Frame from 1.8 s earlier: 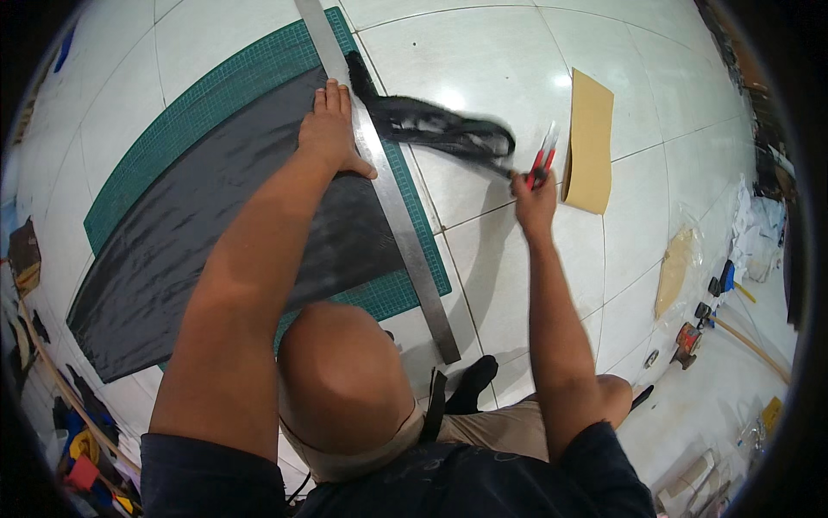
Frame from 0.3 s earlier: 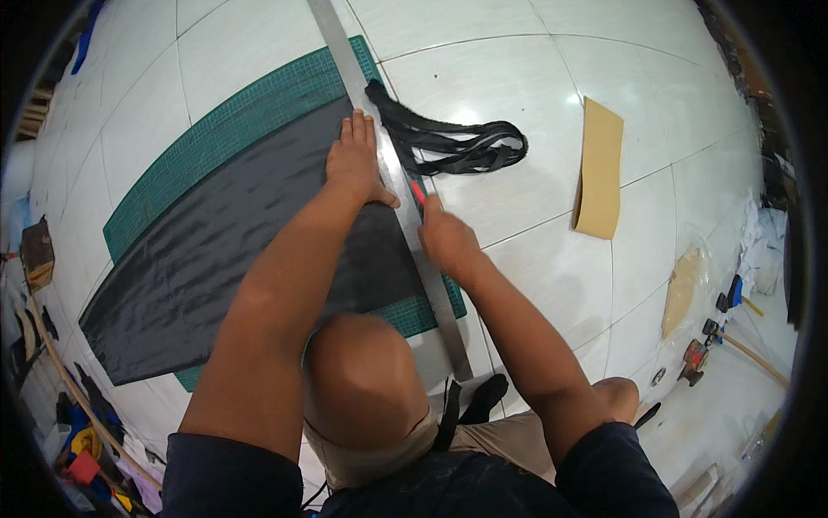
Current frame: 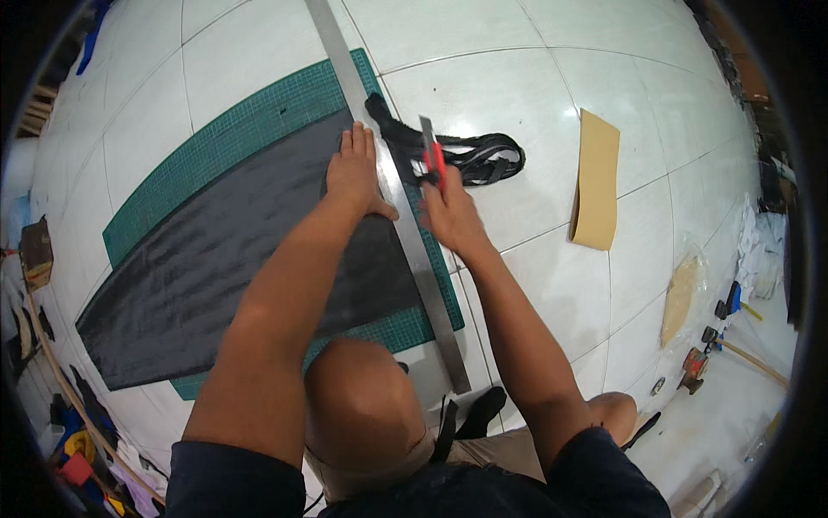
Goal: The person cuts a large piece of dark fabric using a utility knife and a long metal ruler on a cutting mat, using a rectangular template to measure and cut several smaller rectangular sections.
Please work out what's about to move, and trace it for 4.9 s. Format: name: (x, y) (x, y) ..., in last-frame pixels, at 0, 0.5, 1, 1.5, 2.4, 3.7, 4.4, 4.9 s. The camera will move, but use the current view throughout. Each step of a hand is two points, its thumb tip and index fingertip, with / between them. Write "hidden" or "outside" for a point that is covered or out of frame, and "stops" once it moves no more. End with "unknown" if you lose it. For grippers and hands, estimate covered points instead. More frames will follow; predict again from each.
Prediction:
red utility knife: (435, 158) (489, 90) (384, 120) (384, 117) (428, 119) (384, 116) (414, 91) (390, 123)
bunch of black fabric strips: (453, 153) (448, 131) (465, 126) (465, 126) (466, 120) (464, 111) (471, 105) (464, 90)
right hand: (422, 189)/(430, 182) (471, 104)/(475, 106) (380, 141)/(397, 137) (377, 139)/(393, 136) (418, 118)/(418, 118) (385, 141)/(396, 138) (403, 88)/(404, 92) (393, 149)/(405, 142)

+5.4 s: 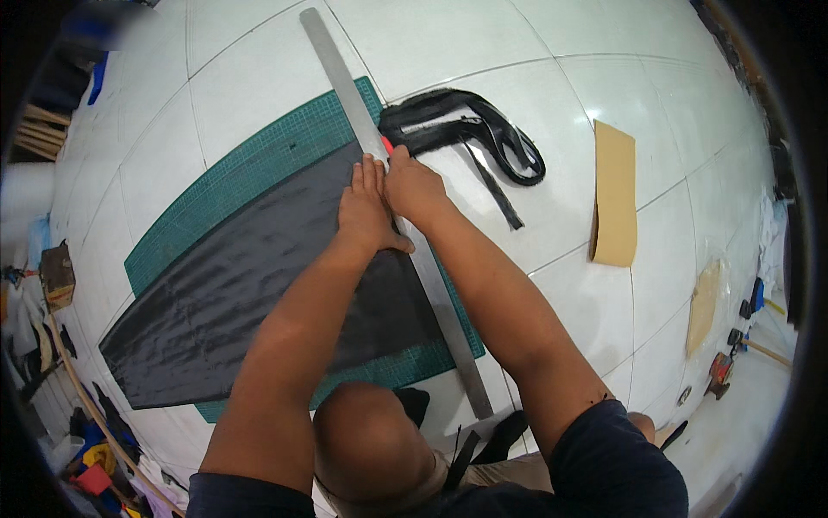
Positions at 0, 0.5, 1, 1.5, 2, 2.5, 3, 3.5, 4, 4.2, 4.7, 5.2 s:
red utility knife: (388, 148) (395, 160) (417, 139) (386, 154) (398, 169) (484, 93) (388, 154) (387, 156) (396, 171) (398, 146) (487, 194) (462, 348)
long metal ruler: (402, 220) (402, 220) (402, 220) (402, 220) (402, 220) (402, 220) (402, 220) (402, 220) (402, 220) (402, 220) (402, 220) (420, 247)
bunch of black fabric strips: (466, 127) (466, 127) (466, 127) (466, 127) (466, 127) (460, 116) (463, 132) (463, 132) (463, 132) (463, 132) (496, 110) (491, 102)
left hand: (405, 252)/(378, 162) (395, 256)/(362, 168) (395, 257)/(364, 168) (400, 253)/(372, 165) (400, 253)/(370, 165) (408, 255)/(375, 165) (405, 251)/(376, 164) (403, 255)/(374, 167) (402, 255)/(374, 166) (395, 256)/(362, 167) (394, 253)/(363, 163) (388, 236)/(356, 159)
right hand: (391, 173)/(403, 168) (400, 190)/(410, 179) (416, 162)/(426, 158) (388, 177)/(401, 172) (411, 193)/(415, 185) (463, 99)/(467, 103) (386, 180)/(401, 174) (386, 176)/(400, 173) (407, 192)/(412, 185) (399, 176)/(414, 169) (468, 217)/(487, 213) (452, 367)/(472, 356)

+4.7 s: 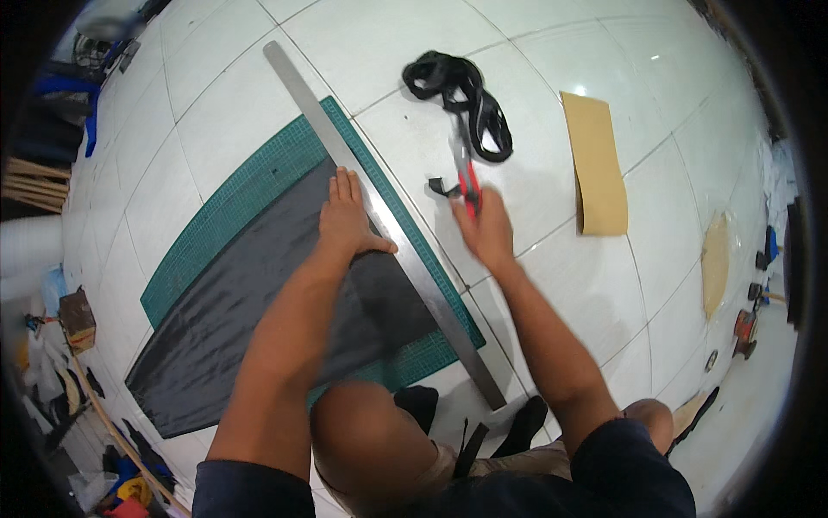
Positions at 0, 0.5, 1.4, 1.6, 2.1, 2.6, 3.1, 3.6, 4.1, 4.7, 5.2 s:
red utility knife: (468, 181) (469, 337) (428, 367) (425, 371) (412, 375) (419, 357) (370, 351) (396, 328) (455, 280) (424, 302) (411, 297)
long metal ruler: (384, 223) (402, 239) (366, 273) (365, 276) (347, 283) (348, 277) (351, 286) stops
left hand: (389, 251)/(348, 172) (381, 236)/(341, 169) (383, 239)/(395, 223) (375, 247)/(383, 231) (335, 274)/(339, 255) (281, 386)/(274, 374) (337, 349)/(359, 329) (361, 310)/(385, 292) (435, 263)/(465, 254) (401, 277)/(436, 276) (389, 278)/(422, 272)
right hand: (453, 206)/(472, 200) (462, 357)/(480, 345) (424, 383)/(439, 373) (422, 386)/(436, 376) (405, 394)/(420, 379) (411, 374)/(432, 365) (370, 380)/(380, 339) (403, 352)/(401, 323) (450, 312)/(455, 291) (415, 326)/(419, 304) (405, 321)/(410, 300)

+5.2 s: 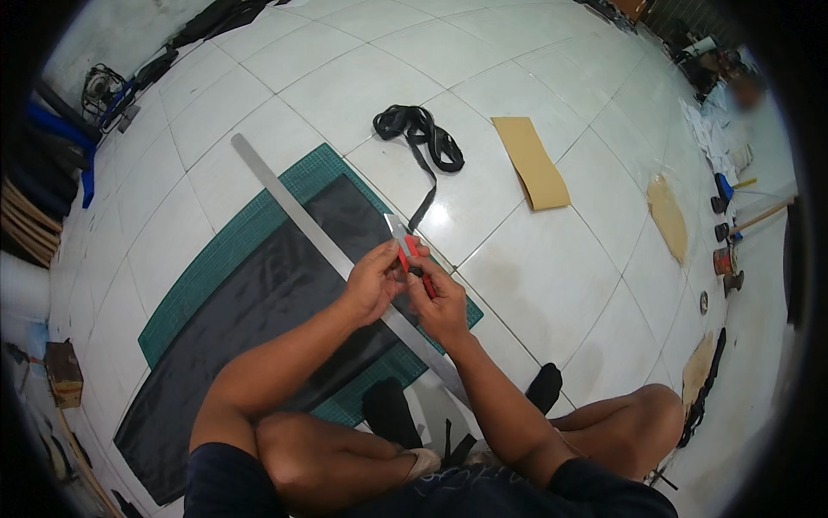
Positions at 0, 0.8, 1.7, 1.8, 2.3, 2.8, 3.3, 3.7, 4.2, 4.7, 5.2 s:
red utility knife: (410, 256) (408, 256) (405, 261) (412, 266) (493, 264) (528, 291) (525, 292) (535, 288) (461, 321) (780, 213) (562, 267)
left hand: (391, 241)/(415, 240) (389, 239)/(411, 239) (384, 248)/(401, 249) (390, 252)/(408, 253) (410, 255)/(417, 260) (409, 272)/(413, 276) (413, 274)/(415, 276) (411, 274)/(409, 273) (407, 274)/(404, 269) (424, 264)/(427, 259) (591, 498)/(634, 446)
right hand: (410, 277)/(410, 259) (402, 280)/(412, 255) (398, 282)/(407, 269) (402, 282)/(414, 273) (491, 267)/(504, 261) (525, 288)/(528, 299) (522, 288)/(530, 301) (523, 287)/(533, 293) (477, 324)/(478, 312) (770, 211)/(776, 215) (561, 271)/(565, 267)

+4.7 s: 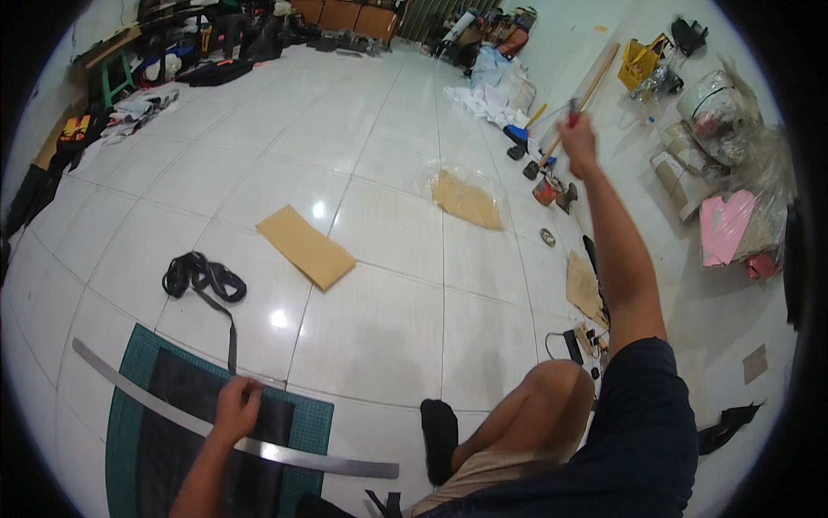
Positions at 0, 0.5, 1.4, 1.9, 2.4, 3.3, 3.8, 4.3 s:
red utility knife: (572, 118) (378, 320) (279, 361) (270, 364) (274, 356) (391, 320) (412, 329) (414, 328)
tan rectangular template: (305, 247) (305, 247) (305, 247) (305, 247) (305, 247) (305, 247) (316, 244) (330, 303)
left hand: (258, 393)/(259, 387) outside/(391, 511) (255, 365)/(273, 353) (251, 360)/(274, 347) (265, 362)/(288, 357) (319, 318)/(310, 300) (324, 295)/(321, 279) (291, 301)/(290, 283)
right hand: (557, 126)/(568, 123) (378, 324)/(384, 316) (294, 358)/(279, 347) (281, 359)/(265, 349) (284, 366)/(274, 349) (391, 332)/(394, 319) (413, 347)/(416, 332) (327, 287)/(326, 272)

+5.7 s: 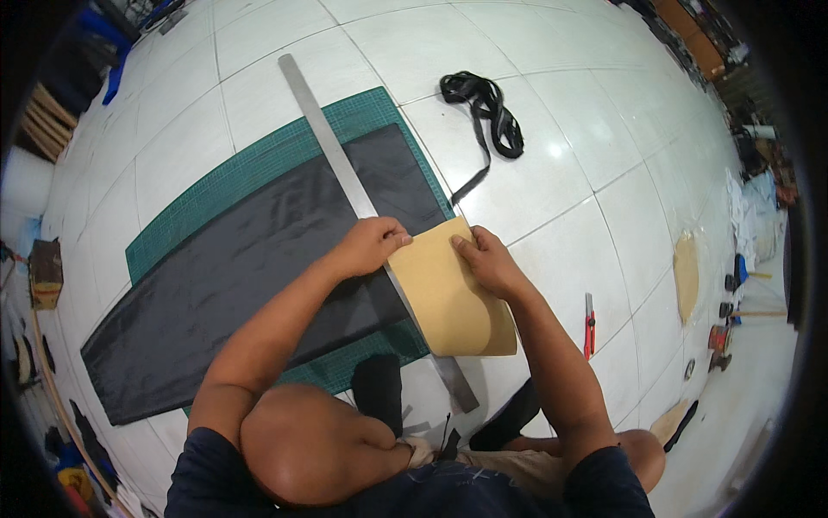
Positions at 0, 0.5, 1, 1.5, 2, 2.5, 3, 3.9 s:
long metal ruler: (375, 233) (374, 222) (360, 214) (357, 213) (355, 212) (353, 214) (364, 237) (364, 252)
tan rectangular template: (453, 291) (486, 272) (413, 222) (405, 218) (399, 217) (396, 217) (451, 272) (460, 338)
left hand: (407, 237)/(399, 237) (389, 228)/(358, 182) (374, 228)/(346, 181) (353, 230)/(329, 170) (349, 230)/(327, 171) (346, 230)/(324, 167) (345, 226)/(323, 165) (339, 220)/(319, 159)
right hand: (457, 238)/(461, 245) (481, 229)/(476, 237) (412, 155)/(421, 147) (397, 152)/(413, 138) (393, 155)/(409, 143) (391, 157)/(406, 142) (456, 219)/(468, 205) (464, 296)/(476, 275)

